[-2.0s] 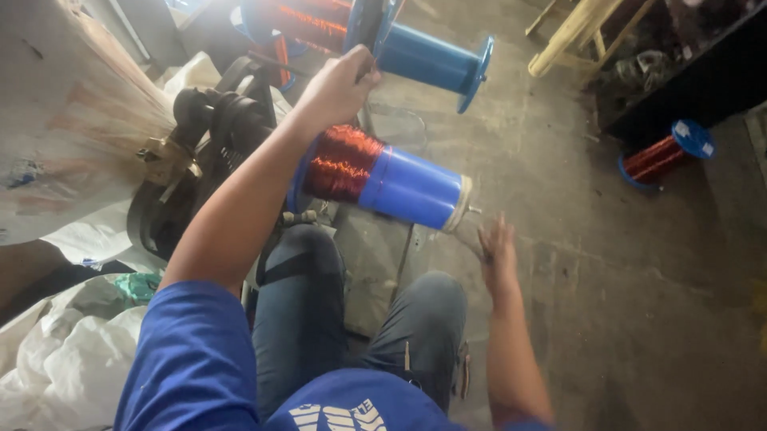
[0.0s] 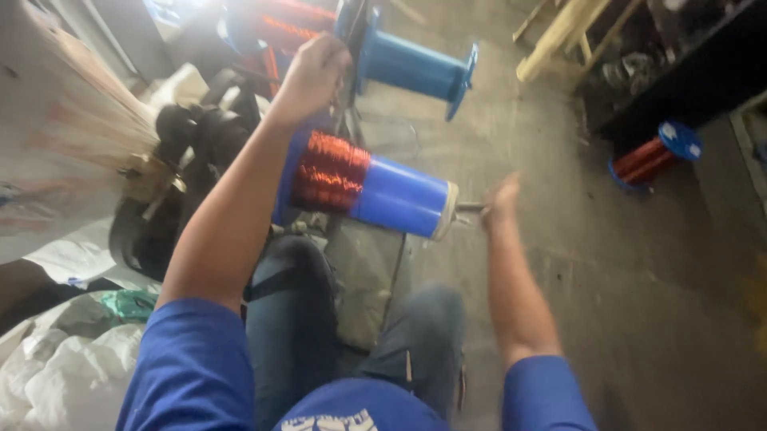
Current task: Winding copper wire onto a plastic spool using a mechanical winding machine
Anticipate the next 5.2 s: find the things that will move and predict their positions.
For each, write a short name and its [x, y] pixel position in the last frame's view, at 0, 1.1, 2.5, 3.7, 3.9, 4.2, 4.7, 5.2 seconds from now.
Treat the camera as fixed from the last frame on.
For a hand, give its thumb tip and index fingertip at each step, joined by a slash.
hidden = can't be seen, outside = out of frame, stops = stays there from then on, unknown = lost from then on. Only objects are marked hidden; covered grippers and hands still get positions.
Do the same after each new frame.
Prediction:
metal crank handle: [472, 208] [468, 217] [466, 268] [473, 221] [499, 197] [466, 236] [464, 252] [470, 264]
left hand: [341, 55]/[343, 63] [337, 61]/[341, 69] [332, 70]/[331, 78] [344, 67]/[344, 76] [343, 63]/[346, 70] [345, 65]/[349, 69] [343, 75]/[346, 84] [344, 76]/[341, 87]
right hand: [520, 173]/[501, 175] [512, 180]/[498, 193] [481, 265]/[496, 222] [509, 189]/[491, 188] [569, 155]/[546, 135] [496, 214]/[484, 204] [492, 238]/[489, 219] [509, 249]/[503, 227]

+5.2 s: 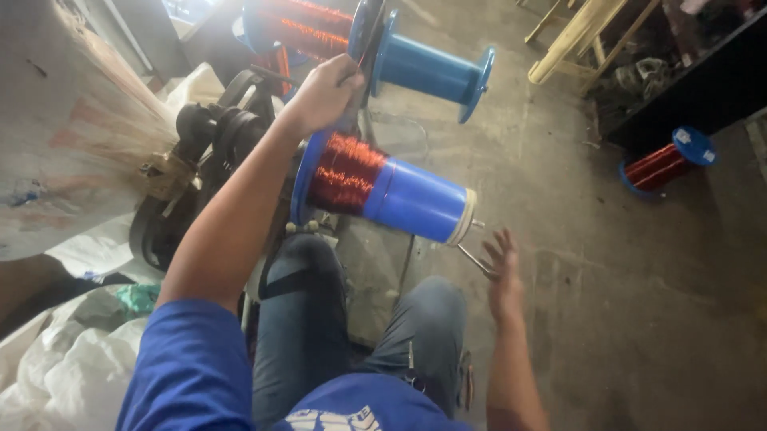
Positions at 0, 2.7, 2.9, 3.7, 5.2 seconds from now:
metal crank handle: [477, 261] [474, 238] [504, 200] [473, 236] [492, 249]
left hand: [355, 73]/[352, 83] [371, 76]/[375, 86] [369, 79]/[374, 87] [367, 76]/[370, 82] [373, 105]/[378, 99]
right hand: [516, 247]/[510, 225] [495, 236]/[505, 216] [560, 193]/[553, 166] [496, 239]/[492, 223] [544, 247]/[522, 223]

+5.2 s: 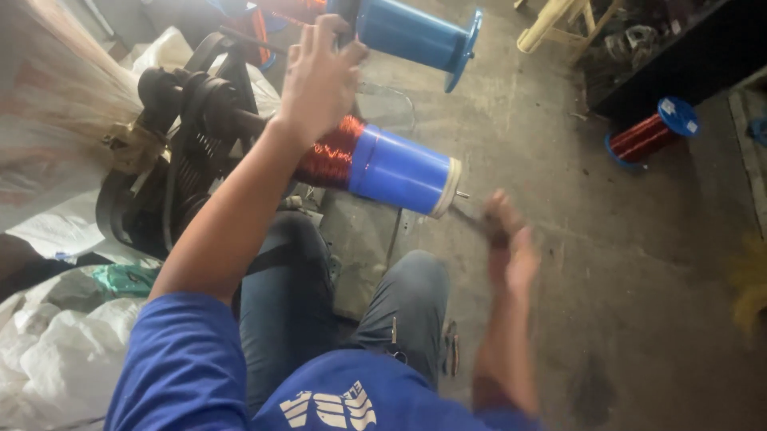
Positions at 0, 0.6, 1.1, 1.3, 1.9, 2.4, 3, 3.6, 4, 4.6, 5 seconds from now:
blue plastic spool wound with copper wire: [363, 162] [366, 164] [368, 162] [369, 158] [368, 157] [371, 157] [375, 157] [373, 155] [369, 155] [378, 159] [372, 156]
metal crank handle: [475, 223] [460, 205] [469, 203] [472, 202] [474, 202] [479, 200] [472, 202] [475, 179] [476, 164] [472, 182] [461, 221]
left hand: [349, 72]/[354, 65] [366, 122]/[356, 116] [367, 129]/[360, 119] [369, 128]/[362, 113] [368, 129]/[364, 113] [366, 134]/[362, 114] [370, 133]/[364, 108] [367, 128]/[358, 109] [359, 123]/[357, 94] [355, 61]/[340, 32] [350, 4]/[351, 1]
right hand: [526, 219]/[505, 196] [469, 200]/[474, 186] [469, 211]/[493, 202] [474, 210]/[497, 203] [493, 211]/[482, 198] [502, 205]/[491, 202] [487, 191]/[479, 195] [462, 185]/[463, 184] [478, 175]/[484, 175] [456, 199]/[460, 185] [462, 222]/[470, 227]

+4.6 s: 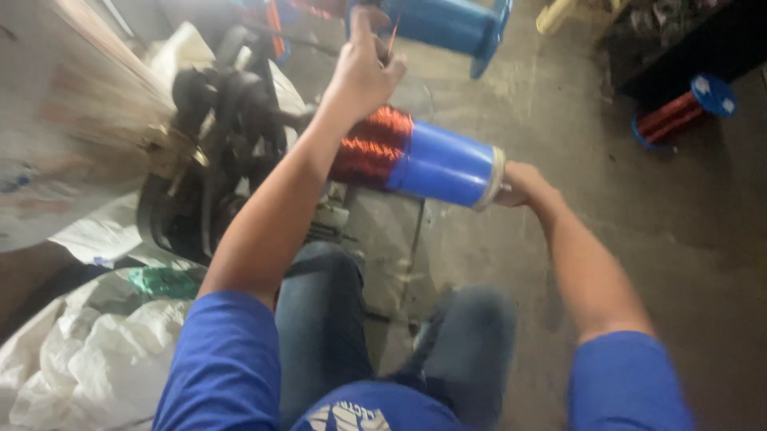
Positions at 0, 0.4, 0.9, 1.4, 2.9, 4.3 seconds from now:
metal crank handle: [507, 177] [499, 219] [501, 215] [502, 217] [512, 164] [491, 191]
left hand: [397, 56]/[383, 25] outside outside outside outside/[379, 9] outside/[384, 9]
right hand: [490, 196]/[494, 180] [501, 220]/[508, 225] [506, 212]/[515, 220] [506, 214]/[516, 224] [531, 161]/[537, 171] [491, 199]/[495, 203]

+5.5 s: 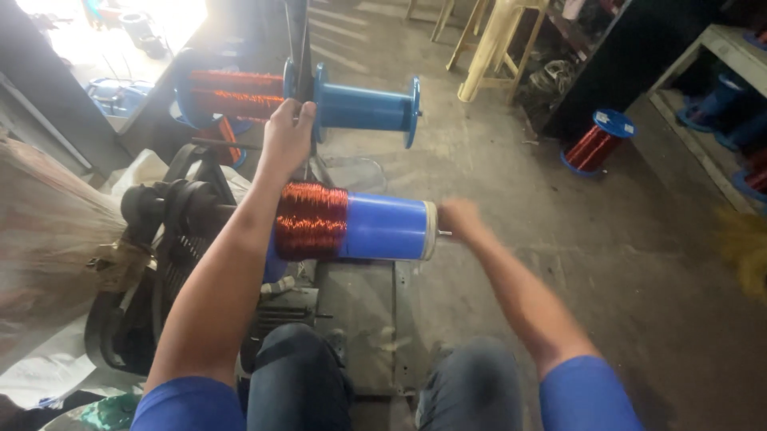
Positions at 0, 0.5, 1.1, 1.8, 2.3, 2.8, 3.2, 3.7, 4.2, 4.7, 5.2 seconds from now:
blue plastic spool wound with copper wire: [348, 225] [351, 225] [347, 225] [348, 226] [351, 223] [369, 213] [376, 208] [366, 216] [352, 222] stops
metal crank handle: [442, 218] [446, 239] [445, 222] [455, 209] [455, 217] [465, 265] [482, 191] [468, 191] [456, 213] [454, 235] [461, 260]
left hand: [310, 101]/[310, 110] [313, 102]/[310, 108] [310, 101]/[309, 114] [303, 94]/[302, 114] [288, 102]/[296, 114] [300, 89]/[314, 90] [306, 86]/[310, 102] [314, 99]/[323, 92] [307, 89]/[310, 99] [306, 101]/[315, 116] [308, 99]/[313, 112]
right hand: [438, 222]/[443, 223] [445, 239]/[446, 240] [440, 227]/[448, 224] [472, 207]/[472, 207] [457, 209]/[456, 212] [499, 247]/[495, 261] [528, 172]/[531, 186] [490, 170]/[485, 177] [469, 190]/[461, 196] [469, 229]/[459, 231] [466, 272]/[463, 264]

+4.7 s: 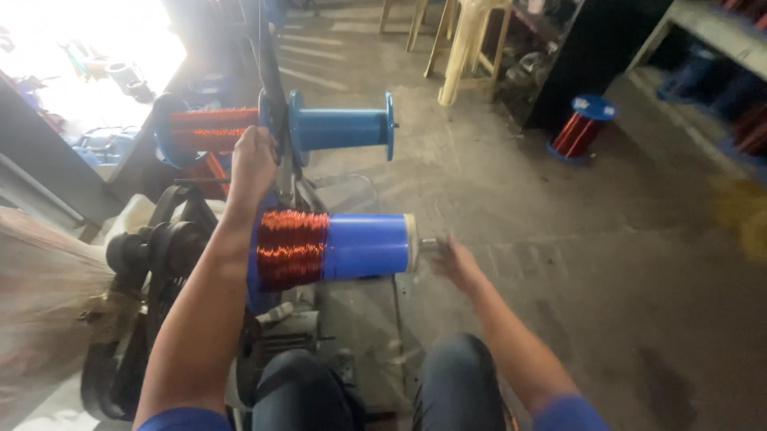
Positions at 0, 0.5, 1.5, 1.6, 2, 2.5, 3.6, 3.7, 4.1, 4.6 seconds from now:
blue plastic spool wound with copper wire: [330, 248] [327, 243] [328, 245] [326, 244] [329, 242] [330, 240] [331, 244] [333, 242] [326, 245] [315, 243]
metal crank handle: [431, 245] [440, 271] [434, 242] [433, 242] [435, 240] [441, 198] [449, 277] [440, 267] [457, 214] [429, 217]
left hand: [261, 137]/[273, 149] [260, 134]/[270, 146] [278, 169]/[270, 168] [278, 163]/[272, 167] [279, 158]/[274, 165] [286, 170]/[274, 169] [315, 182]/[293, 141] [311, 180]/[288, 137] [311, 179]/[299, 133] [319, 177]/[306, 131]
right hand: [446, 238]/[437, 241] [445, 283]/[443, 274] [446, 230]/[442, 227] [446, 229]/[444, 226] [447, 223]/[448, 230] [466, 163]/[464, 174] [473, 265]/[459, 256] [456, 260]/[451, 251] [505, 193]/[481, 179] [459, 186]/[452, 190]

